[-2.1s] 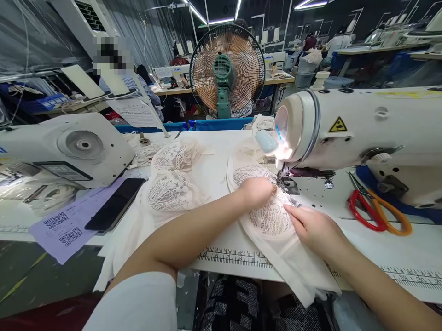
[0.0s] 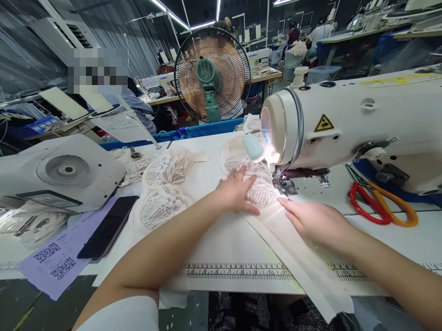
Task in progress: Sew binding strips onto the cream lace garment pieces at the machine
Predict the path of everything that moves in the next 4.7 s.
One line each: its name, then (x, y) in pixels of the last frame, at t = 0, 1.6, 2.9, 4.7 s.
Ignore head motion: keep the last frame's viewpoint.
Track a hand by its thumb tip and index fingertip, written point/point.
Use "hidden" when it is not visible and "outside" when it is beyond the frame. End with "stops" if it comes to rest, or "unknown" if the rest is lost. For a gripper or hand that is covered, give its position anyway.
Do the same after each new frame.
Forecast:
cream lace bra piece: (261, 195) (264, 193) (251, 170) (253, 155)
left hand: (260, 216)/(255, 176) (263, 186)/(259, 177) (278, 227)/(279, 210) (256, 175)/(249, 168)
right hand: (289, 212)/(279, 201) (314, 238)/(305, 238) (303, 222)/(284, 209) (299, 222)/(288, 215)

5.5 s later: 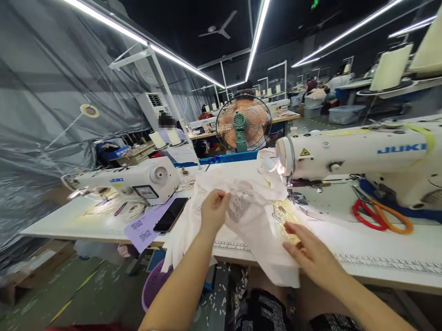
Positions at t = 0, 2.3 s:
cream lace bra piece: (245, 210) (278, 246)
left hand: (227, 196)/(226, 200) (269, 213)/(268, 215)
right hand: (287, 239)/(283, 226) (329, 255)/(329, 261)

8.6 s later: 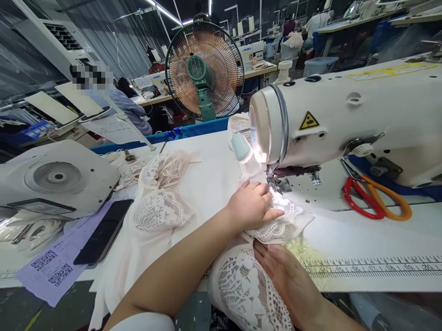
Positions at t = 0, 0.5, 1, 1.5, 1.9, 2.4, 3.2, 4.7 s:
cream lace bra piece: (254, 241) (248, 239) (251, 252) (246, 241) (238, 225) (236, 213) (233, 207) (259, 228)
left hand: (284, 215)/(270, 197) (265, 210)/(267, 191) (278, 250)/(281, 245) (279, 240)/(284, 225) (271, 215)/(276, 210) (263, 198)/(270, 195) (258, 199)/(265, 202) (258, 204)/(264, 197)
right hand: (269, 242)/(252, 233) (271, 273)/(251, 247) (315, 237)/(295, 231) (303, 234)/(287, 229) (292, 221)/(279, 213) (302, 225)/(275, 198) (299, 229)/(283, 216) (282, 239)/(279, 223)

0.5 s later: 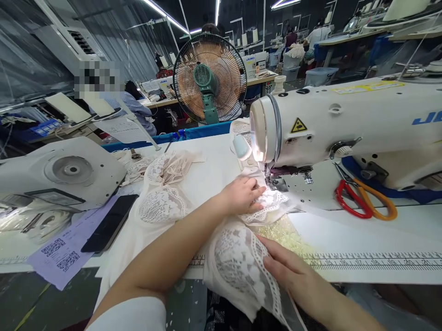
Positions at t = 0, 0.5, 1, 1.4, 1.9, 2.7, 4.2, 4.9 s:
cream lace bra piece: (245, 232) (248, 245) (243, 235) (236, 220) (235, 209) (233, 202) (256, 224) (257, 217)
left hand: (262, 207)/(265, 190) (273, 243)/(276, 239) (274, 233)/(279, 221) (267, 211)/(272, 208) (261, 195)/(268, 193) (256, 195)/(262, 199) (256, 202)/(262, 195) (252, 197)/(263, 189)
right hand: (264, 257)/(247, 237) (307, 232)/(289, 227) (297, 229)/(282, 225) (287, 218)/(276, 211) (297, 222)/(272, 197) (293, 224)/(279, 213) (277, 233)/(275, 220) (283, 219)/(274, 211)

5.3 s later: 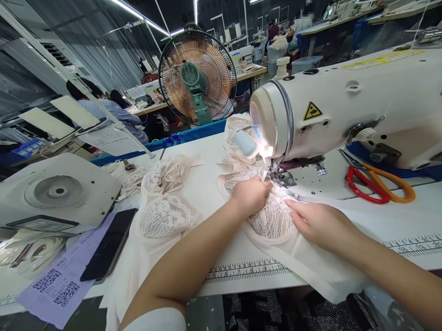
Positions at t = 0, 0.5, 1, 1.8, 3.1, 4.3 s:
cream lace bra piece: (268, 216) (265, 206) (266, 202) (260, 189) (252, 176) (240, 160)
left hand: (262, 194)/(269, 187) (256, 182)/(263, 178) (270, 233)/(254, 191) (252, 198)/(246, 168) (304, 239)/(293, 224) (272, 205)/(279, 203)
right hand: (296, 213)/(285, 208) (288, 206)/(281, 203) (303, 217)/(290, 214) (292, 206)/(281, 196) (317, 234)/(307, 233) (296, 211)/(283, 198)

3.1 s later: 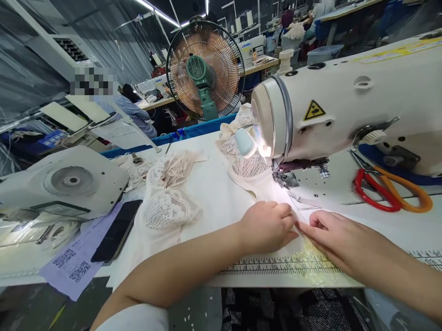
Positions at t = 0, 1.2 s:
cream lace bra piece: (253, 175) (241, 158)
left hand: (301, 241)/(291, 226) (271, 205)/(279, 204)
right hand: (315, 238)/(305, 235) (295, 213)/(284, 199)

